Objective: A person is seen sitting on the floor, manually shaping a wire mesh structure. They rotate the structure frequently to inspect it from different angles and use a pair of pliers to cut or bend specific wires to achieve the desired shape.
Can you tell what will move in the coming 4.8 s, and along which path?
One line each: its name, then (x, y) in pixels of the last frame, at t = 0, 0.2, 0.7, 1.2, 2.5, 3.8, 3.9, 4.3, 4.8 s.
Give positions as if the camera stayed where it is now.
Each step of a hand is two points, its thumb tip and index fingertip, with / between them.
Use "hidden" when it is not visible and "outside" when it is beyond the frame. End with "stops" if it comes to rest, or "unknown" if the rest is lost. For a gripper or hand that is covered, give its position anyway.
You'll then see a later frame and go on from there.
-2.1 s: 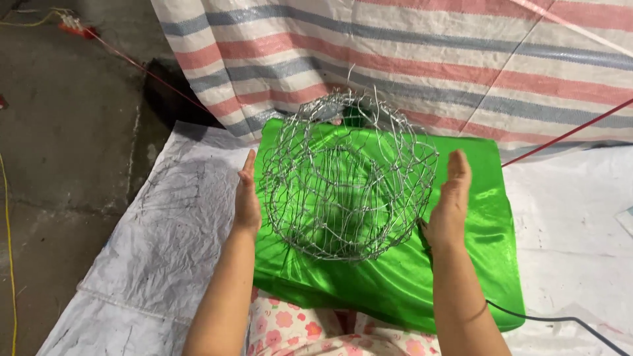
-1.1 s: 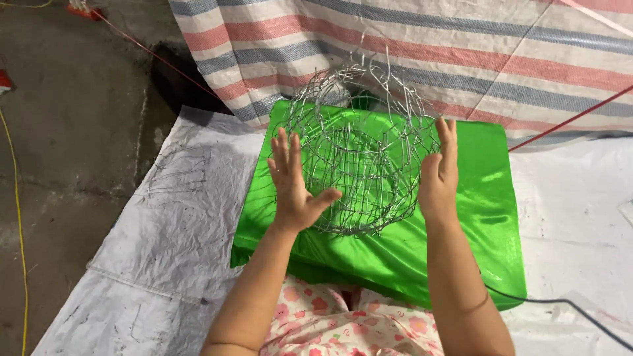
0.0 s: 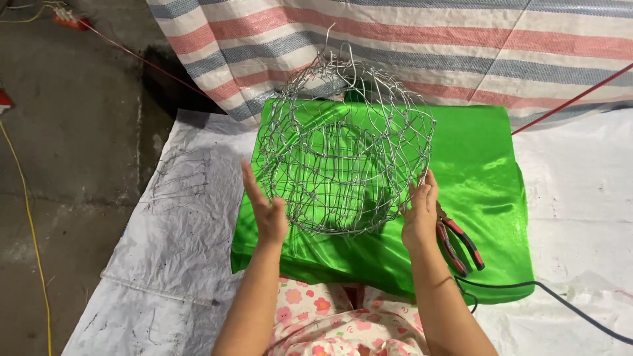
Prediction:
silver wire mesh basket: (344, 148) (343, 149) (366, 137) (366, 152) (342, 151) (345, 151) (347, 151) (348, 151) (351, 147)
left hand: (283, 199)/(248, 162) (263, 184)/(258, 169) (269, 218)/(259, 187) (257, 188)/(269, 175) (330, 193)/(323, 183) (329, 203)/(325, 187) (320, 196)/(317, 186) (362, 181)/(353, 163) (373, 156)/(368, 154)
right hand: (425, 184)/(430, 168) (412, 182)/(427, 166) (448, 169)/(471, 135) (459, 156)/(464, 135) (373, 191)/(385, 177) (380, 199)/(406, 180) (392, 199)/(415, 183) (379, 188)/(396, 175) (370, 182)/(378, 170)

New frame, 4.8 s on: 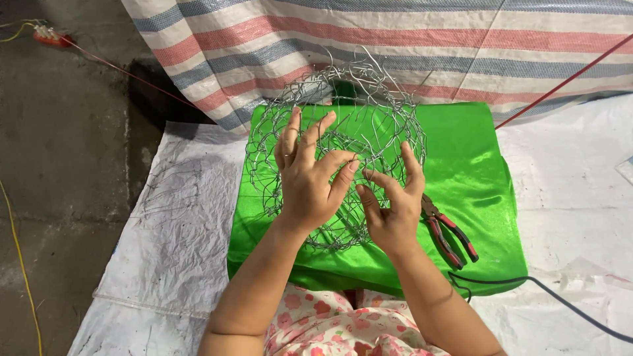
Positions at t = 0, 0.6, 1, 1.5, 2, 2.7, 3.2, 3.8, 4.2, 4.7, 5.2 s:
silver wire mesh basket: (338, 151) (335, 153) (331, 153) (334, 156) (335, 157) (336, 150) (336, 150) (342, 153) (375, 137) (373, 158) (370, 150)
left hand: (360, 160)/(355, 158) (349, 194)/(344, 177) (351, 202)/(347, 181) (349, 208)/(341, 186) (314, 226)/(275, 204) (319, 218)/(280, 194) (281, 218)/(247, 199) (265, 207)/(278, 195) (237, 233)/(227, 209) (263, 218)/(244, 171) (221, 251)/(214, 179)
right hand: (359, 185)/(366, 172) (358, 194)/(363, 172) (359, 185)/(353, 179) (368, 190)/(367, 166) (413, 191)/(429, 169) (401, 190)/(425, 166) (395, 195)/(416, 171) (395, 202)/(431, 174) (446, 181)/(473, 146) (444, 180)/(461, 143) (455, 159)/(452, 136)

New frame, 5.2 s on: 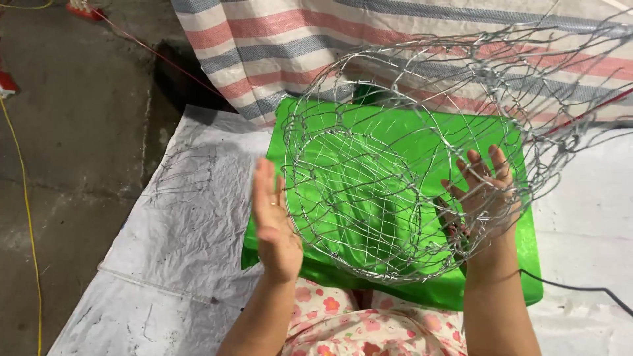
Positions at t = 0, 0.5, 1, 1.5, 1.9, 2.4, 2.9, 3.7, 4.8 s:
silver wire mesh basket: (415, 153) (424, 153) (429, 144) (433, 138) (429, 142) (428, 135) (444, 145) (417, 147) (413, 155)
left hand: (268, 236)/(262, 163) (323, 218)/(283, 159) (294, 226)/(292, 213) (332, 245)/(337, 206) (387, 278)/(339, 213) (306, 213)/(331, 200) (344, 225)/(353, 234) (406, 237)/(370, 167) (331, 193)/(325, 162)
right hand: (492, 173)/(492, 151) (473, 180)/(471, 160) (471, 183)/(478, 159) (474, 184)/(482, 162) (466, 185)/(472, 169) (467, 188)/(473, 169) (481, 187)/(489, 172) (481, 187)/(488, 177) (481, 187)/(487, 170)

